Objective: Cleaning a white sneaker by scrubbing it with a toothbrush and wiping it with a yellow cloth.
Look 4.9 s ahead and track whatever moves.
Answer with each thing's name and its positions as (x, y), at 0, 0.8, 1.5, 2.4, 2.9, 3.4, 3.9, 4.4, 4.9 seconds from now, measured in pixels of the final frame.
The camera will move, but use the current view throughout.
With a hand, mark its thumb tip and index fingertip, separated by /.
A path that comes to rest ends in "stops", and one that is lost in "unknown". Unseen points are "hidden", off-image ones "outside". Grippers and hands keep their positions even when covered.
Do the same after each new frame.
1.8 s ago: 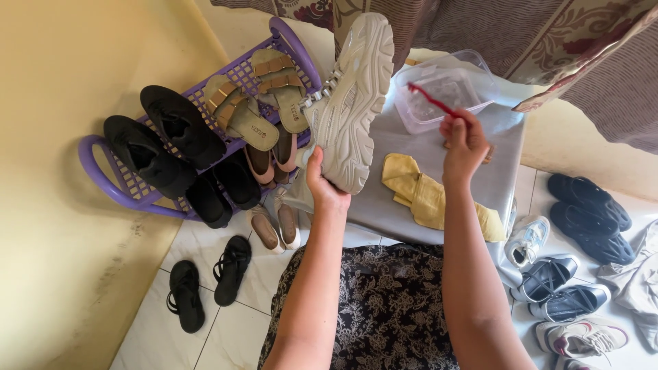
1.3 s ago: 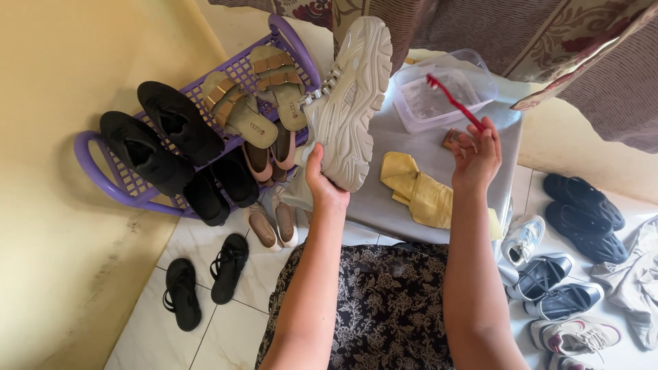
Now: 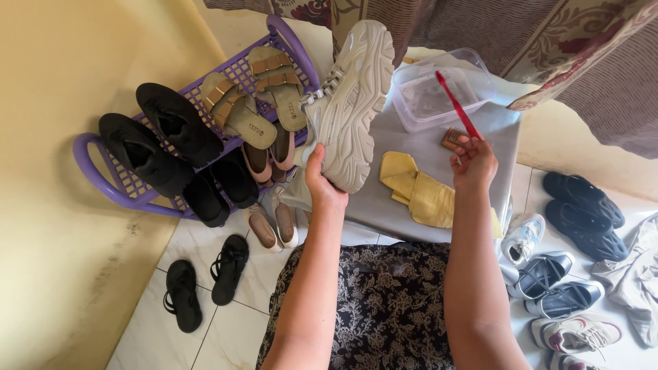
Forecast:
white sneaker: (350, 105) (358, 101) (364, 102) (362, 110) (374, 113) stops
red toothbrush: (458, 106) (467, 97) (478, 100) (476, 102) (453, 116) (452, 121) (457, 115) (464, 106) (466, 110)
left hand: (316, 146)/(326, 137) (326, 153)/(317, 138) (328, 156)/(324, 141) (336, 142)/(330, 137) (348, 137)/(326, 143) stops
right hand: (479, 139)/(475, 137) (495, 133)/(481, 129) (499, 137)/(483, 133) (524, 132)/(509, 116) (505, 131)/(496, 121) (511, 132)/(501, 126) (513, 131)/(503, 126) stops

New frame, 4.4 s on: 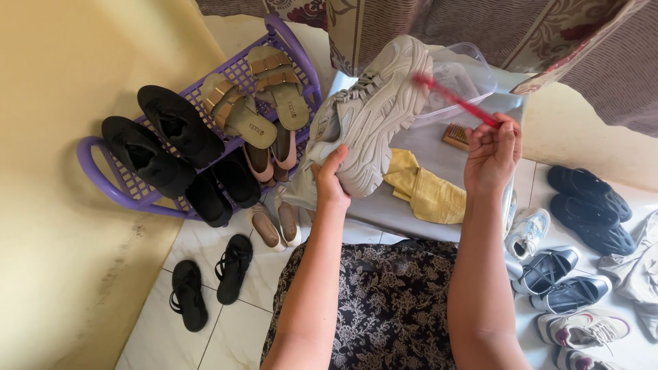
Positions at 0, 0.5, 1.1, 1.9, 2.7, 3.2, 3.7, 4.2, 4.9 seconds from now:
white sneaker: (373, 113) (372, 114) (374, 115) (373, 115) (381, 117) (394, 121) (397, 122) (393, 119) (388, 119)
red toothbrush: (459, 102) (461, 105) (458, 116) (456, 119) (469, 106) (492, 103) (493, 121) (484, 128) (478, 132)
left hand: (345, 135)/(324, 145) (346, 135)/(319, 150) (346, 138)/(319, 151) (344, 143)/(328, 148) (350, 146)/(336, 145) (362, 149)/(347, 148) (352, 162)/(345, 138) (345, 158)/(344, 151) (344, 157)/(346, 145)
right hand: (513, 124)/(503, 117) (513, 125)/(501, 119) (518, 125)/(504, 121) (516, 124)/(501, 119) (518, 124)/(506, 117) (538, 129)/(525, 122) (543, 130)/(530, 128) (540, 130)/(529, 131) (539, 131)/(526, 134)

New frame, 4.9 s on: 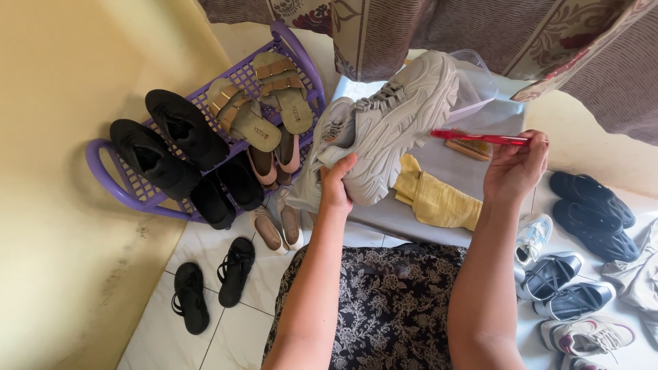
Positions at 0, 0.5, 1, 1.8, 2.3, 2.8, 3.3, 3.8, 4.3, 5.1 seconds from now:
white sneaker: (392, 123) (390, 126) (391, 126) (394, 127) (399, 131) (401, 134) (408, 137) (406, 136) (402, 133) (390, 131)
red toothbrush: (481, 138) (484, 135) (494, 118) (495, 106) (492, 126) (501, 118) (509, 109) (509, 127) (500, 132) (474, 124)
left hand: (348, 160)/(350, 149) (348, 160)/(351, 149) (347, 160)/(350, 149) (348, 160)/(351, 149) (356, 161)/(359, 150) (358, 164)/(356, 146) (360, 167)/(362, 150) (358, 167)/(360, 153) (354, 163)/(353, 153) (355, 157)/(358, 155)
right hand: (542, 137)/(528, 140) (544, 138)/(532, 141) (552, 137)/(538, 133) (540, 136)/(527, 126) (545, 137)/(531, 133) (548, 137)/(533, 131) (551, 139)/(539, 130) (552, 140)/(540, 138) (550, 140)/(537, 139) (528, 134)/(517, 132)

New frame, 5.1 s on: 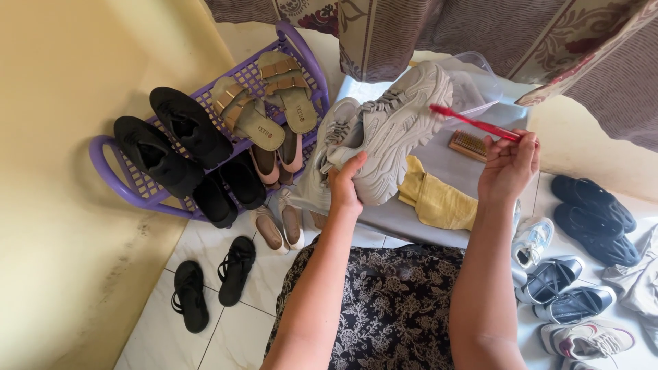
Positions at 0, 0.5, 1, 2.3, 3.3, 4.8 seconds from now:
white sneaker: (393, 131) (391, 132) (389, 130) (391, 130) (370, 100) (415, 109)
red toothbrush: (478, 124) (460, 136) (478, 124) (485, 119) (511, 114) (524, 118)
left hand: (358, 157)/(361, 155) (364, 151)/(353, 155) (353, 157)/(347, 156) (350, 156)/(346, 155) (337, 158)/(351, 143) (389, 187)/(391, 138)
right hand: (532, 135)/(521, 133) (524, 132)/(506, 133) (538, 135)/(521, 132) (541, 136)/(525, 131) (542, 146)/(532, 132) (544, 152)/(539, 142)

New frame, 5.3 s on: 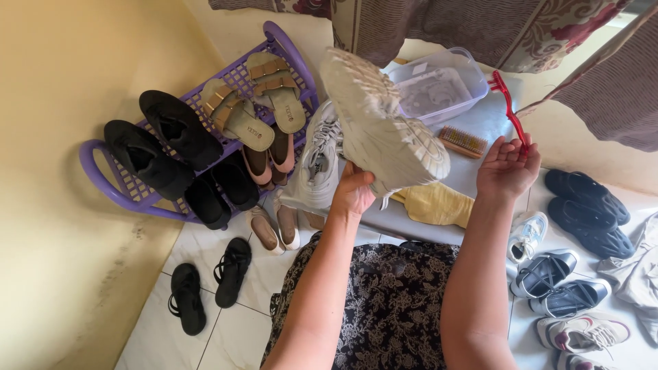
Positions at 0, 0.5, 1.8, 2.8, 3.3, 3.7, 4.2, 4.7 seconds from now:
white sneaker: (378, 123) (357, 127) (413, 172) (401, 139) (397, 135) (401, 139) stops
red toothbrush: (511, 113) (512, 112) (522, 124) (518, 120) (498, 110) (493, 119) (487, 125) (491, 118)
left hand: (372, 178)/(374, 142) (348, 150)/(322, 128) (378, 148)/(380, 147) (375, 153)/(367, 134) (367, 141)/(355, 141) (367, 140)/(356, 141) (373, 131)/(358, 138) (371, 140)/(359, 139)
right hand: (536, 147)/(529, 136) (542, 147)/(536, 135) (568, 144)/(557, 142) (560, 142)/(550, 141) (548, 137)/(535, 126) (545, 135)/(530, 126) stops

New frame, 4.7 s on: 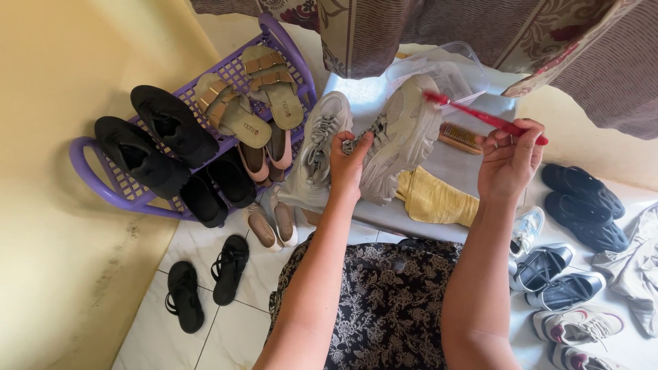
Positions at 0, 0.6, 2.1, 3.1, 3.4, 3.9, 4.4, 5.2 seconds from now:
red toothbrush: (485, 118) (488, 133) (496, 135) (494, 121) (494, 126) (490, 134) (496, 125) (485, 143)
right hand: (536, 132)/(521, 124) (543, 133)/(525, 133) (561, 139)/(536, 136) (544, 136)/(527, 125) (549, 135)/(531, 128) (547, 136)/(527, 132) (549, 138)/(530, 129) (544, 137)/(525, 141)

